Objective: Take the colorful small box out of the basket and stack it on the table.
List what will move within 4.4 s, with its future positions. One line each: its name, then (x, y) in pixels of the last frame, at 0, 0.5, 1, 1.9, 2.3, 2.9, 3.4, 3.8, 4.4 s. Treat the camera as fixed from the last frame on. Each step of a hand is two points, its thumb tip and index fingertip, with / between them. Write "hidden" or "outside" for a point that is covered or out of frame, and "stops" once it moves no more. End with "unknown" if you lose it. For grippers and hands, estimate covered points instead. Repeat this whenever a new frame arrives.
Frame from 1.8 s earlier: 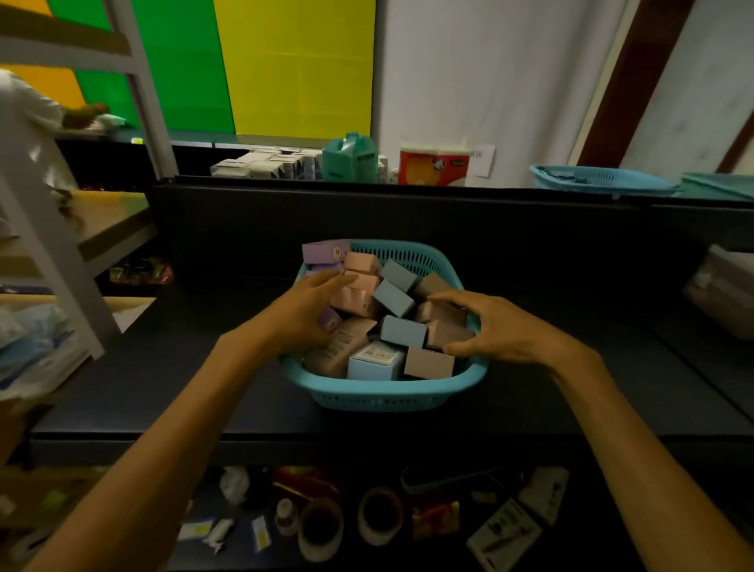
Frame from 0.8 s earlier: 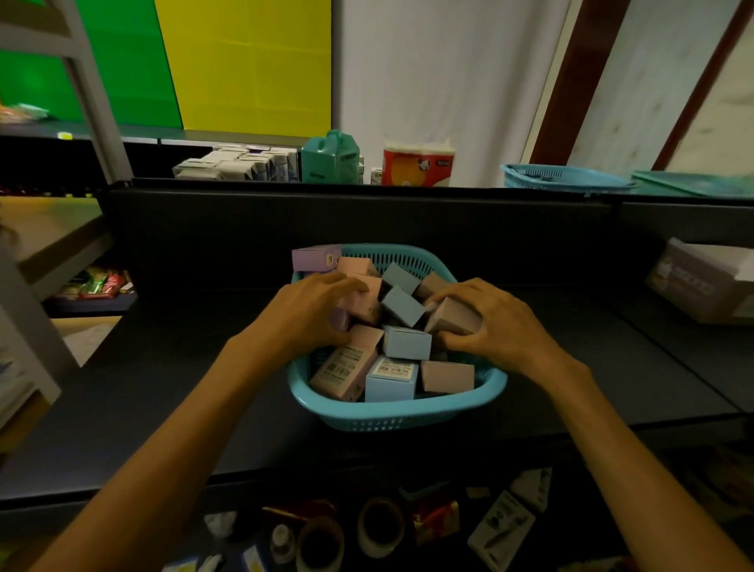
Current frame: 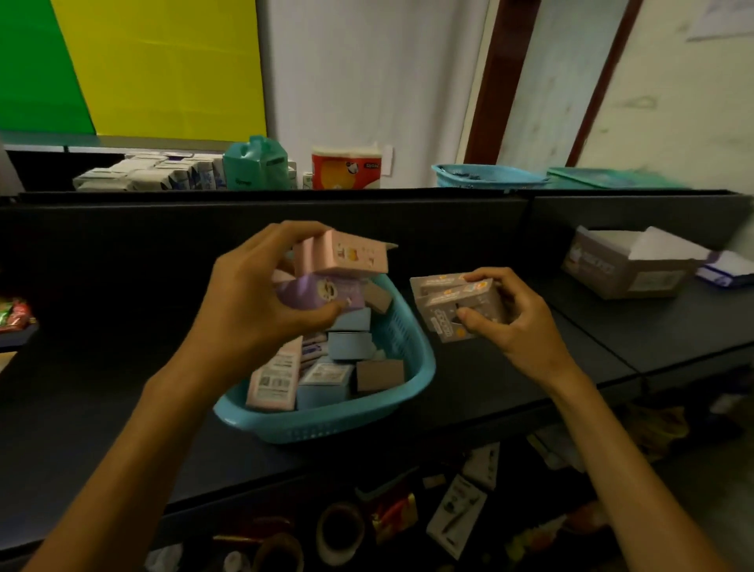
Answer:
pink and purple small boxes: (335, 271) (590, 321) (692, 334) (628, 248) (609, 254) (553, 289) (563, 293) (557, 295) (557, 295)
pair of brown small boxes: (457, 305) (682, 357) outside (697, 265) (675, 256) (583, 299) stops
left hand: (341, 312)/(333, 231) (602, 357)/(613, 287) (703, 363)/(722, 307) (647, 262)/(639, 225) (630, 268)/(625, 233) (579, 301)/(569, 267) (591, 311)/(568, 268) (568, 316)/(540, 274) (389, 321)/(365, 274)
right hand: (460, 314)/(467, 280) (709, 364)/(718, 334) outside (737, 254)/(731, 242) (733, 241)/(713, 232) (632, 292)/(629, 275) (627, 287)/(617, 261) (590, 307)/(574, 272) (437, 310)/(425, 274)

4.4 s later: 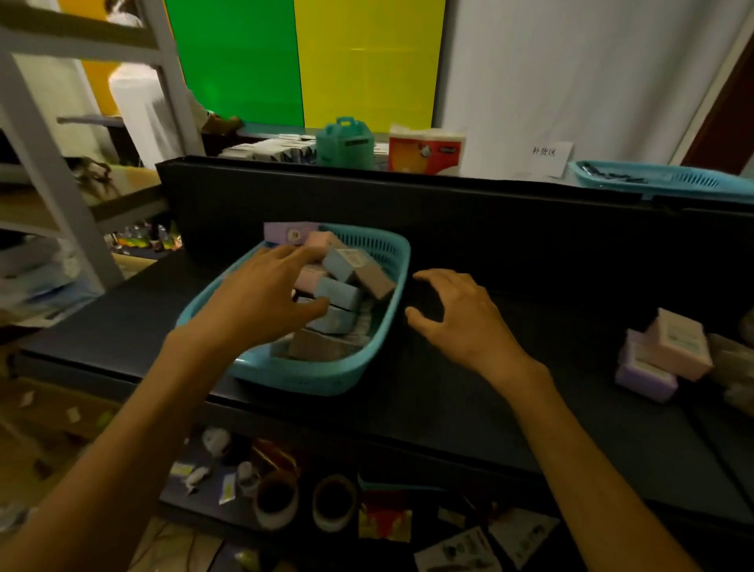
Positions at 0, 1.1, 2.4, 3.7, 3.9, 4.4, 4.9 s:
purple and pink small boxes: (252, 306) (252, 306) (260, 298) (586, 335) (608, 343) stops
pair of blue small boxes: (336, 305) (336, 305) (338, 285) outside outside (715, 340) (712, 333)
left hand: (330, 299)/(328, 247) (280, 294)/(290, 266) (248, 318)/(275, 264) (598, 372)/(639, 309) (622, 380)/(657, 307) (630, 376)/(647, 311) (635, 362)/(631, 296)
right hand: (404, 308)/(412, 267) (317, 314)/(339, 257) (314, 313)/(331, 256) outside outside (720, 364)/outside (721, 351)/(746, 301)

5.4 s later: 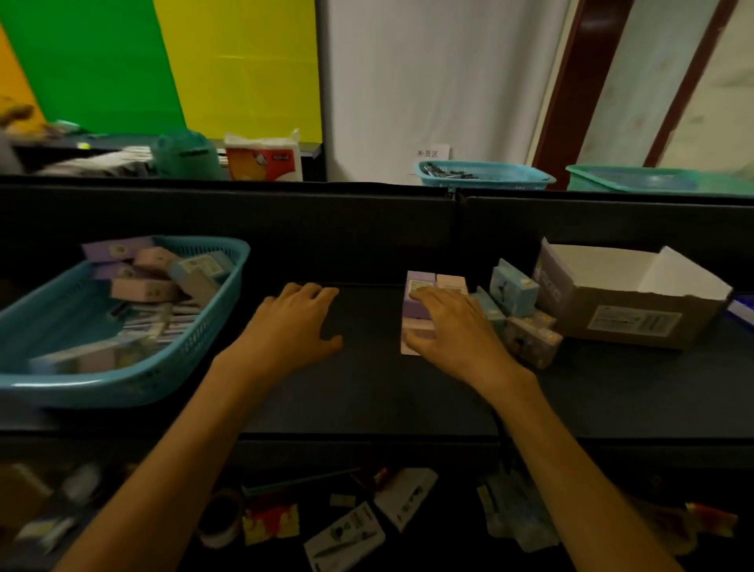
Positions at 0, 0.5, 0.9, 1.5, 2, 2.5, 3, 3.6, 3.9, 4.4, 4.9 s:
pair of purple small boxes: (115, 257) (115, 257) (115, 257) (127, 263) (129, 264) (96, 257) (90, 262) (89, 256) (91, 248) (192, 261) (395, 305)
blue and brown small boxes: (201, 275) (201, 275) (201, 275) (195, 274) (191, 278) (184, 282) (192, 291) (182, 271) (184, 243) (329, 284) (484, 289)
left hand: (346, 333)/(339, 274) (128, 306)/(131, 254) (76, 300)/(84, 238) (120, 285)/(133, 227) (124, 281)/(134, 231) (89, 278)/(96, 228) (84, 285)/(85, 231) (79, 281)/(82, 226) (79, 281)/(81, 217) (180, 297)/(192, 222) (393, 332)/(401, 272)
right hand: (403, 328)/(411, 282) (206, 309)/(220, 262) (147, 295)/(166, 250) (167, 289)/(177, 237) (177, 297)/(167, 244) (171, 295)/(161, 257) (183, 307)/(169, 271) (176, 286)/(159, 250) (169, 263)/(163, 218) (316, 302)/(319, 254) (471, 300)/(487, 261)

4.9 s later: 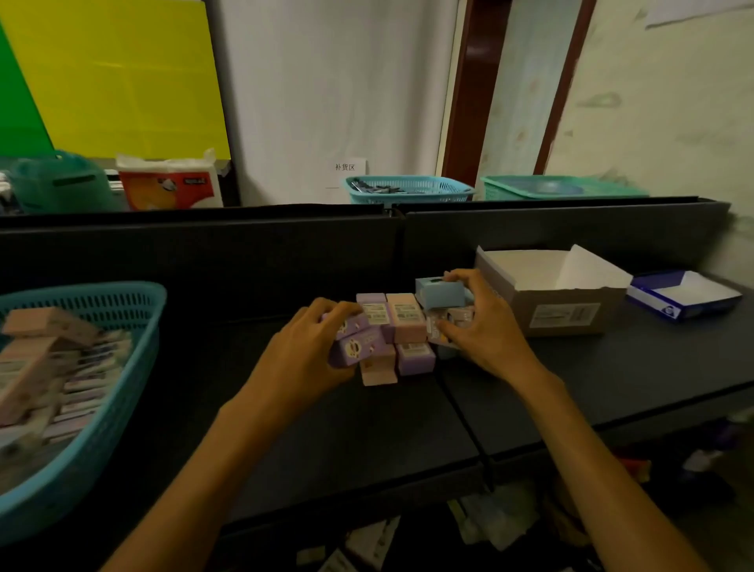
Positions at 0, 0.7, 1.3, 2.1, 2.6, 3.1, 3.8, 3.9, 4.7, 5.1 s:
pair of purple small boxes: (358, 337) (404, 333) (395, 344) stops
blue and brown small boxes: (444, 307) (429, 289) (438, 297) stops
left hand: (362, 368)/(362, 302) (403, 371)/(409, 298) (372, 360)/(367, 298) outside outside outside outside outside outside outside
right hand: (434, 320)/(444, 279) (430, 301)/(434, 266) (416, 317)/(418, 277) (79, 374)/(87, 311) outside outside outside outside outside (24, 398)/outside

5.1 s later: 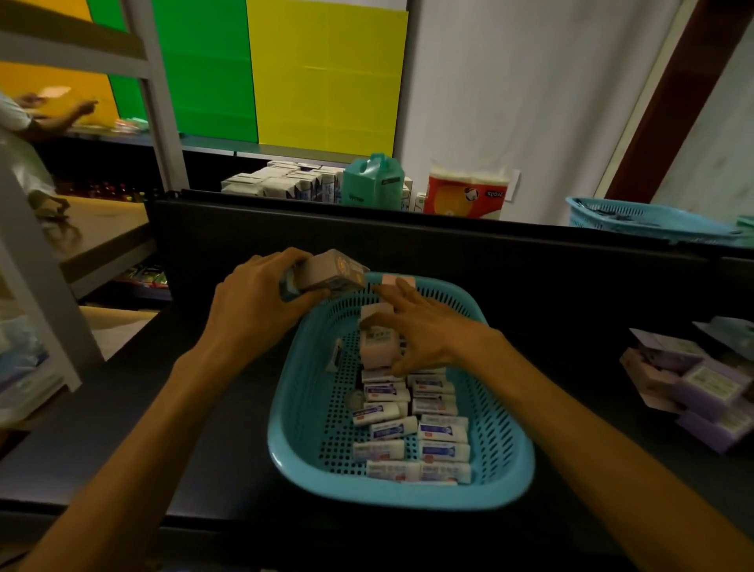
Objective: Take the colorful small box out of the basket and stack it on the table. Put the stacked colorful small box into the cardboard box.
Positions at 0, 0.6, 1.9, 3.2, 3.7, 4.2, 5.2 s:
blue small box: (290, 281) (296, 286) (460, 293) hidden (617, 382) stops
brown small box: (329, 271) (332, 280) (510, 290) (676, 406) stops
pair of pink small boxes: (381, 330) (383, 303) (589, 308) (731, 361) (731, 361) (731, 361) hidden
left hand: (322, 292)/(312, 255) (323, 297)/(316, 262) (497, 314)/(493, 271) outside/(739, 333) outside outside outside/(723, 323)
right hand: (391, 371)/(362, 318) (377, 330)/(386, 298) (602, 329)/(613, 284) outside outside outside outside

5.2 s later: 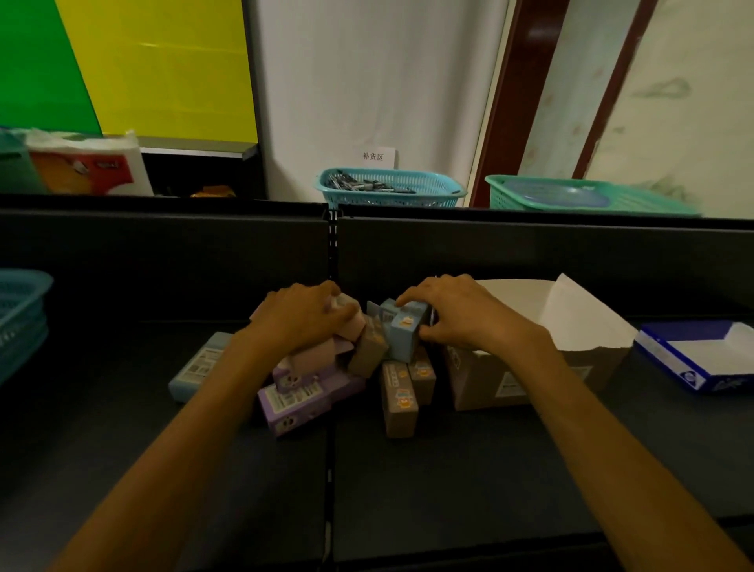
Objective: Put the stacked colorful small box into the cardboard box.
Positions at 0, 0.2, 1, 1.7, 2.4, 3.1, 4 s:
pink small box with star: (348, 317) (345, 312) (339, 264) (404, 285) (558, 277) (508, 252) (469, 311)
blue small box with star: (405, 329) (403, 331) (409, 315) (477, 286) (575, 265) (544, 268) (499, 311)
left hand: (352, 304)/(338, 289) (347, 302)/(340, 286) (326, 261)/(337, 242) (392, 278)/(396, 266) (532, 276)/(523, 252) (486, 274)/(483, 233) (447, 310)/(456, 273)
right hand: (416, 327)/(394, 295) (416, 328)/(388, 300) (426, 315)/(399, 288) (477, 278)/(486, 268) (570, 268)/(569, 232) (546, 269)/(536, 240) (504, 310)/(485, 280)

